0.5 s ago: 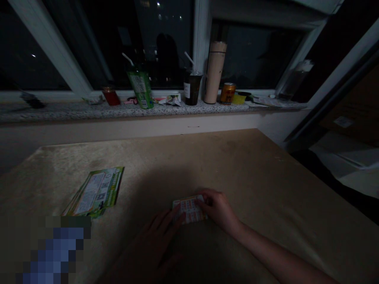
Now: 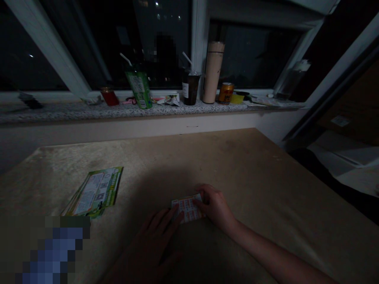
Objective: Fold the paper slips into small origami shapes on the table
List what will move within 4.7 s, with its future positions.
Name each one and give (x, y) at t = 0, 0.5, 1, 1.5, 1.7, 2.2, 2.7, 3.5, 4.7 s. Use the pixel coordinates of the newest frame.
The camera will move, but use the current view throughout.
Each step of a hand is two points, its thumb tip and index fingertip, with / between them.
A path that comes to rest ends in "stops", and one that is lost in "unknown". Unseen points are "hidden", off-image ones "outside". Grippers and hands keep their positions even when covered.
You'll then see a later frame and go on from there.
left hand: (177, 251)/(182, 216) (178, 251)/(183, 216) (178, 251)/(183, 216) (178, 251)/(183, 215) (180, 252)/(183, 215) (180, 252)/(183, 215) (184, 263)/(184, 217) (182, 277)/(185, 219) (171, 281)/(177, 226)
right hand: (197, 200)/(195, 194) (197, 216)/(193, 210) (200, 219)/(195, 211) (200, 220)/(195, 211) (201, 219)/(195, 211) (201, 218)/(195, 211) (199, 221)/(194, 211) (197, 256)/(184, 226) (202, 240)/(190, 225)

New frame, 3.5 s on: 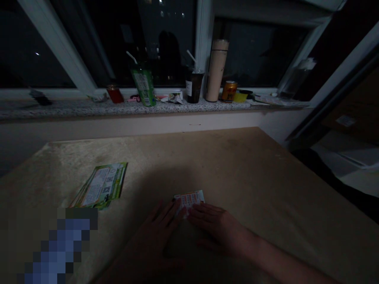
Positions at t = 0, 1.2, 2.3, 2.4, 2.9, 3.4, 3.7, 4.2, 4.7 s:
white and green printed paper slip: (189, 203) (189, 204) (191, 204) (191, 205) (189, 205) (190, 205) (190, 204) (193, 210) (194, 209)
left hand: (183, 266)/(186, 213) (173, 270)/(179, 219) (171, 251)/(181, 218) (173, 249)/(184, 220) (189, 225)/(183, 196) (190, 230)/(190, 218) (186, 218)/(189, 218) (183, 209)/(185, 198) (184, 215)/(189, 216)
right hand: (199, 247)/(186, 219) (203, 233)/(192, 219) (214, 220)/(206, 210) (212, 220)/(202, 203) (200, 235)/(189, 221) (197, 223)/(191, 219) (198, 226)/(194, 219) (199, 205)/(195, 202) (199, 204)/(198, 199)

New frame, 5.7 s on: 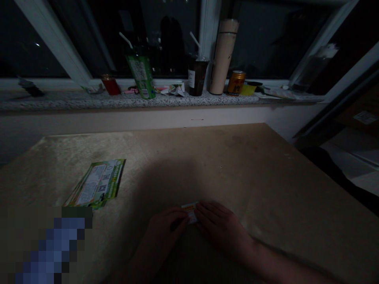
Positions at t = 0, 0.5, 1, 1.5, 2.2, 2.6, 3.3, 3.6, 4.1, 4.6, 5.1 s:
left hand: (185, 218)/(191, 218) (182, 221)/(191, 220) (185, 235)/(192, 225) (190, 238)/(191, 223) (192, 245)/(190, 224) (188, 239)/(193, 224) (183, 240)/(192, 225) (182, 239)/(192, 226) (184, 239)/(191, 223) (181, 235)/(188, 219) (180, 219)/(184, 202)
right hand: (198, 225)/(192, 215) (197, 225)/(193, 215) (197, 226)/(194, 214) (198, 227)/(194, 214) (200, 227)/(194, 215) (202, 236)/(194, 215) (208, 244)/(195, 226) (210, 234)/(198, 226) (213, 233)/(202, 228) (210, 235)/(200, 221) (207, 233)/(196, 217)

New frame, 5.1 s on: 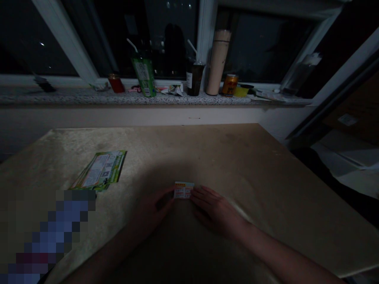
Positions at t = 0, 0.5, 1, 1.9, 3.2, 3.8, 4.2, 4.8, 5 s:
left hand: (173, 200)/(178, 187) (172, 199)/(176, 186) (179, 218)/(186, 192) (179, 227)/(187, 196) (180, 227)/(186, 196) (181, 228)/(186, 197) (184, 229)/(189, 195) (183, 230)/(189, 197) (185, 231)/(187, 197)
right hand: (196, 213)/(188, 199) (193, 195)/(186, 186) (191, 194)/(184, 193) (188, 187)/(194, 190) (191, 184)/(193, 186) (190, 184)/(194, 187) (191, 184)/(193, 182) (193, 207)/(184, 199) (194, 204)/(185, 196)

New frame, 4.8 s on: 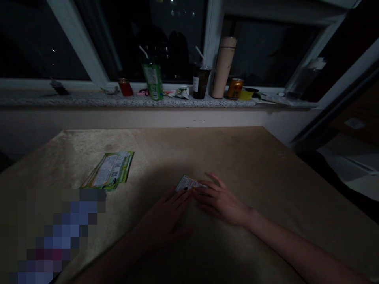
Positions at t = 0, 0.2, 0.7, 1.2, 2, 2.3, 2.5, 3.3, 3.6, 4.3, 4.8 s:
white and green printed paper slip: (188, 185) (189, 185) (190, 186) (190, 186) (189, 188) (190, 190) (189, 194) (190, 186) (192, 192) (194, 195) (191, 196)
left hand: (191, 231)/(196, 198) (192, 232)/(193, 199) (190, 231)/(193, 201) (190, 230)/(193, 201) (187, 225)/(195, 201) (184, 219)/(195, 200) (184, 210)/(193, 202) (173, 193)/(177, 189) (182, 207)/(190, 191) (188, 214)/(196, 203) (184, 201)/(185, 188)
right hand: (201, 208)/(191, 200) (201, 205)/(192, 197) (205, 202)/(195, 197) (211, 197)/(203, 194) (200, 198)/(195, 196) (202, 199)/(195, 196) (201, 201)/(195, 200) (206, 194)/(195, 188) (201, 200)/(193, 198) (199, 205)/(199, 205) (196, 197)/(200, 199)

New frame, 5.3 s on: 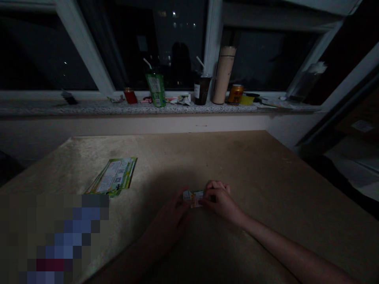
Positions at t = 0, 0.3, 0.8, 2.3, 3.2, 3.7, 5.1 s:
left hand: (187, 214)/(193, 204) (195, 235)/(199, 205) (196, 238)/(200, 204) (198, 243)/(200, 208) (188, 243)/(196, 209) (194, 250)/(199, 208) (196, 252)/(189, 209)
right hand: (199, 200)/(205, 203) (199, 200)/(205, 204) (207, 211)/(197, 205) (209, 226)/(199, 215) (212, 217)/(199, 205) (214, 223)/(200, 214) (206, 219)/(197, 215)

